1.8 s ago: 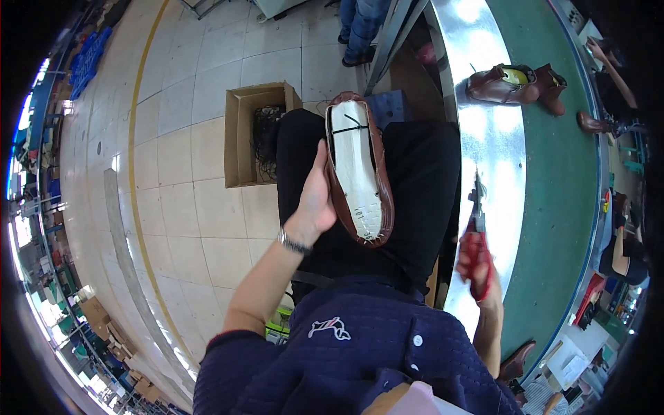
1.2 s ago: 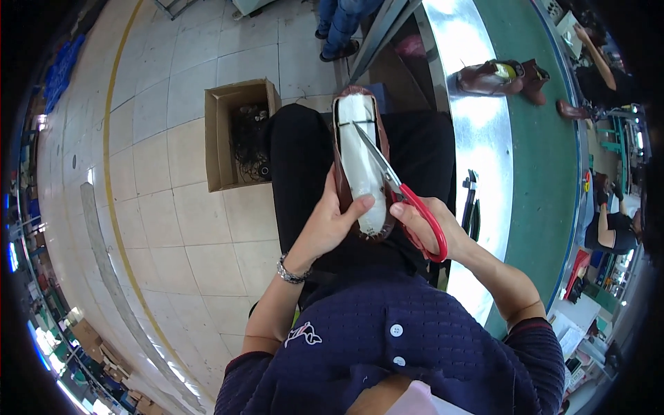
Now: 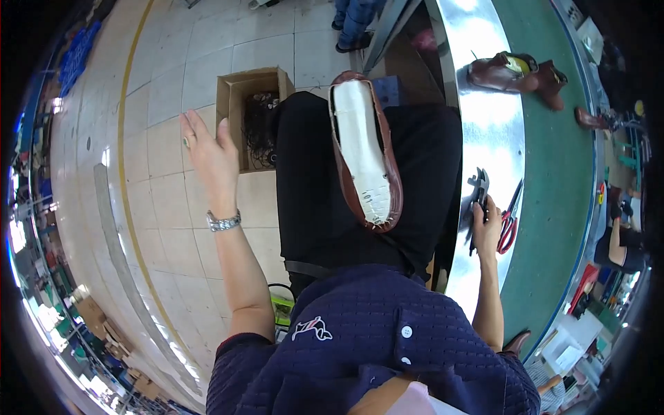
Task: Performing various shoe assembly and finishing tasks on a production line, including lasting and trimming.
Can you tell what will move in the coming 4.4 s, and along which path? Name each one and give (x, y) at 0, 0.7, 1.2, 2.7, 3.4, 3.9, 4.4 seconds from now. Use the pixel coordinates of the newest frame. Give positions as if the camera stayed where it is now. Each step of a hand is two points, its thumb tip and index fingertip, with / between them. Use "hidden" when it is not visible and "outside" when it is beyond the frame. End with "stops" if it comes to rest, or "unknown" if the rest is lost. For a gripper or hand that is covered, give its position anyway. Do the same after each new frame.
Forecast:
brown leather ankle boot on a last: (365, 153) (364, 153) (370, 152) (357, 156) (360, 152) (364, 149) (376, 144)
metal lasting pliers with green handles: (480, 197) (366, 157) (372, 161) (336, 115) (334, 150) (321, 215) (368, 195)
left hand: (220, 116)/(193, 107) (340, 161)/(328, 175) (335, 123)/(351, 105) (354, 150)/(353, 114) (365, 189)/(355, 144) (370, 207)/(372, 190) (404, 222)/(398, 206)
right hand: (477, 205)/(488, 196) (406, 188)/(364, 137) (407, 188)/(373, 145) (374, 144)/(334, 102) (378, 168)/(335, 130) (380, 209)/(324, 182) (403, 223)/(378, 173)

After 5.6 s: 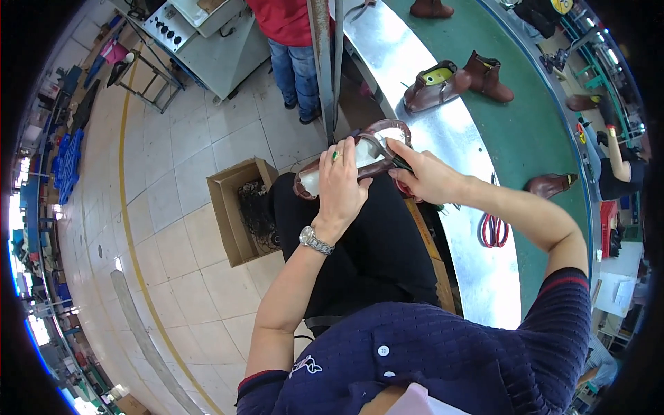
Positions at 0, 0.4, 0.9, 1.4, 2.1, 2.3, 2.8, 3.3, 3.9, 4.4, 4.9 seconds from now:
brown leather ankle boot on a last: (358, 158) (359, 152) (367, 148) (365, 149) (357, 152) (351, 154) (347, 153) (335, 160) (355, 147) (388, 191) (413, 190)
metal lasting pliers with green handles: (388, 154) (386, 138) (382, 128) (367, 120) (361, 140) (358, 140) (342, 144) (317, 143) (452, 180) (455, 177) (477, 196)
left hand: (363, 179)/(350, 140) (365, 173)/(353, 139) (369, 169)/(356, 138) (369, 167)/(356, 140) (358, 172)/(342, 143) (342, 179)/(330, 144) (346, 179)/(333, 150) (326, 189)/(312, 158) (360, 163)/(362, 112) (358, 155)/(406, 164) (385, 172)/(421, 170)
right hand: (394, 172)/(386, 140) (411, 154)/(393, 126) (389, 141)/(380, 110) (384, 141)/(369, 104) (381, 160)/(365, 124) (379, 158)/(359, 120) (361, 158)/(350, 113) (343, 168)/(324, 122) (446, 200)/(456, 169) (447, 202)/(450, 178) (455, 157)/(428, 141)

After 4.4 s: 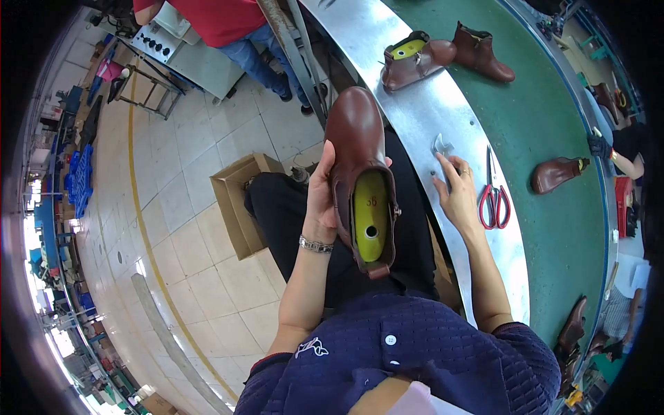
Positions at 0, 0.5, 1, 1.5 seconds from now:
brown leather ankle boot on a last: (360, 176) (387, 174) (390, 132) (403, 101)
metal lasting pliers with green handles: (444, 156) (464, 176) stops
left hand: (325, 142)/(378, 147) (357, 157)/(396, 151) (360, 144)/(391, 135) (369, 161)/(389, 167)
right hand: (439, 183)/(440, 157) (428, 134)/(400, 119) (416, 94)/(378, 100) (431, 93)/(389, 91)

